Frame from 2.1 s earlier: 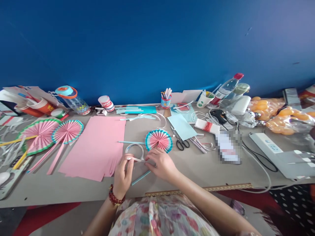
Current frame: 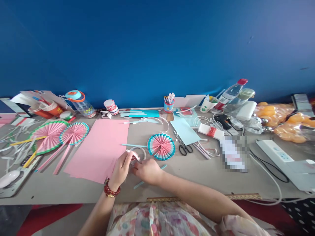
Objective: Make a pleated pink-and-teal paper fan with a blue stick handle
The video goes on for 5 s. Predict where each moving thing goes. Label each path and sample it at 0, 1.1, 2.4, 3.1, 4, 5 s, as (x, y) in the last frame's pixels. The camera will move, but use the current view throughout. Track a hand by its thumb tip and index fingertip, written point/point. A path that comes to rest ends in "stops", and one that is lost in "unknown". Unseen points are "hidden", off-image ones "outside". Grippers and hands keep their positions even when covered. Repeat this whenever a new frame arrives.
light blue paper stick: (148, 178) (148, 178) (148, 178) (148, 178) (148, 178) (154, 172)
left hand: (132, 153)/(138, 157) (144, 158)/(145, 152) (150, 159)/(153, 152) (152, 160)/(153, 153) (137, 162)/(144, 160) (145, 164)/(149, 159)
right hand: (137, 170)/(137, 172) (147, 161)/(151, 157) (158, 160)/(159, 160) (161, 160)/(161, 162) (170, 162)/(170, 165) (169, 165)/(167, 167)

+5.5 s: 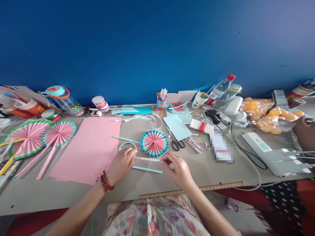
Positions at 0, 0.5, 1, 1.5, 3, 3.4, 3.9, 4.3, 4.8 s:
left hand: (132, 157)/(139, 152) (135, 159)/(134, 159) (138, 161)/(133, 165) (139, 163)/(132, 168) (138, 165)/(133, 170) stops
right hand: (164, 161)/(164, 165) (165, 167)/(165, 171) (165, 169)/(165, 174) (164, 172)/(164, 175) (163, 171)/(163, 174) stops

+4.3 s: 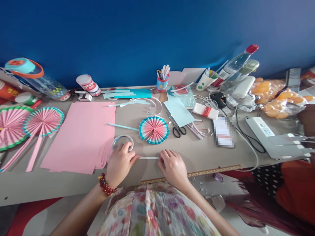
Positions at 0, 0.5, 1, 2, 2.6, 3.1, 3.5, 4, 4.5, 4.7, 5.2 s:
light blue paper stick: (150, 158) (149, 158) (149, 158) (150, 158) (148, 158) (149, 158) (148, 159) (139, 158) hidden hidden hidden
right hand: (162, 159)/(162, 162) (162, 158)/(162, 161) (162, 158)/(162, 161) (164, 160)/(161, 158) (165, 164)/(158, 159) (168, 164)/(161, 160) (165, 164)/(159, 160) (146, 166)/(141, 162) (147, 164)/(142, 163) (147, 165)/(143, 164) (146, 165)/(141, 161)

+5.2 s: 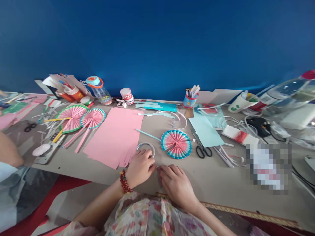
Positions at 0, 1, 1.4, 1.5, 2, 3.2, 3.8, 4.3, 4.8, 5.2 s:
white tape roll: (145, 151) (146, 150) (147, 150) (147, 151) (146, 153) (140, 137) (154, 159) (150, 152) (129, 149) (121, 152)
light blue paper stick: hidden (158, 165) hidden hidden hidden (155, 166) (160, 176) stops
light blue paper stick: (148, 134) (148, 134) (148, 134) (148, 134) (148, 134) (148, 134) (148, 134) (148, 134) (149, 134) (147, 120)
left hand: (154, 165)/(151, 167) (154, 162)/(152, 166) (154, 164)/(152, 168) (154, 164)/(152, 168) (152, 167)/(151, 172) (139, 138)/(145, 127) (155, 157)/(163, 152) (153, 155)/(155, 141) (126, 149)/(128, 141) (115, 155)/(117, 146)
right hand: (163, 177)/(159, 171) (167, 176)/(160, 168) (164, 179)/(160, 171) (163, 179)/(159, 172) (160, 178)/(157, 172) (164, 172)/(161, 169) (166, 150)/(163, 146) (168, 150)/(165, 150) (153, 135)/(152, 134) (153, 126)/(151, 127)

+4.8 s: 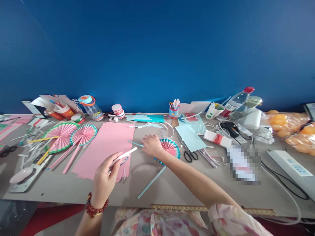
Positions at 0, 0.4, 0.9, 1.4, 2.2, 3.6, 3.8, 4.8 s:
white tape roll: (122, 160) (113, 163) (114, 160) (126, 162) (149, 169) (155, 177) stops
light blue paper stick: (152, 182) (152, 182) (152, 182) (144, 168) (147, 147) stops
light blue paper stick: (140, 145) (138, 131) (163, 191) (164, 191) (164, 191) (178, 187) stops
left hand: (119, 161)/(120, 153) (108, 167)/(110, 159) (108, 161)/(109, 155) (121, 165)/(125, 158) (149, 175)/(157, 166) (164, 196)/(166, 194) (164, 196)/(166, 195) (164, 202)/(167, 200)
right hand: (145, 145)/(144, 144) (143, 137)/(141, 137) (170, 189)/(166, 189) (152, 168)/(150, 170) (170, 167)/(171, 171) (189, 182)/(191, 186) (189, 183)/(191, 187) (187, 184)/(189, 188)

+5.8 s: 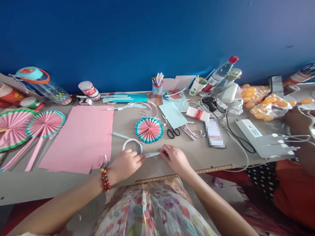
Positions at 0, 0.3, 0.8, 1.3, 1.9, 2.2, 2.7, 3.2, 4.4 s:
light blue paper stick: (153, 155) (151, 148) stops
left hand: (138, 163)/(145, 159) (136, 156)/(145, 153) (138, 154)/(145, 151) stops
right hand: (163, 152)/(162, 154) (161, 145)/(161, 147) (160, 142)/(160, 144) stops

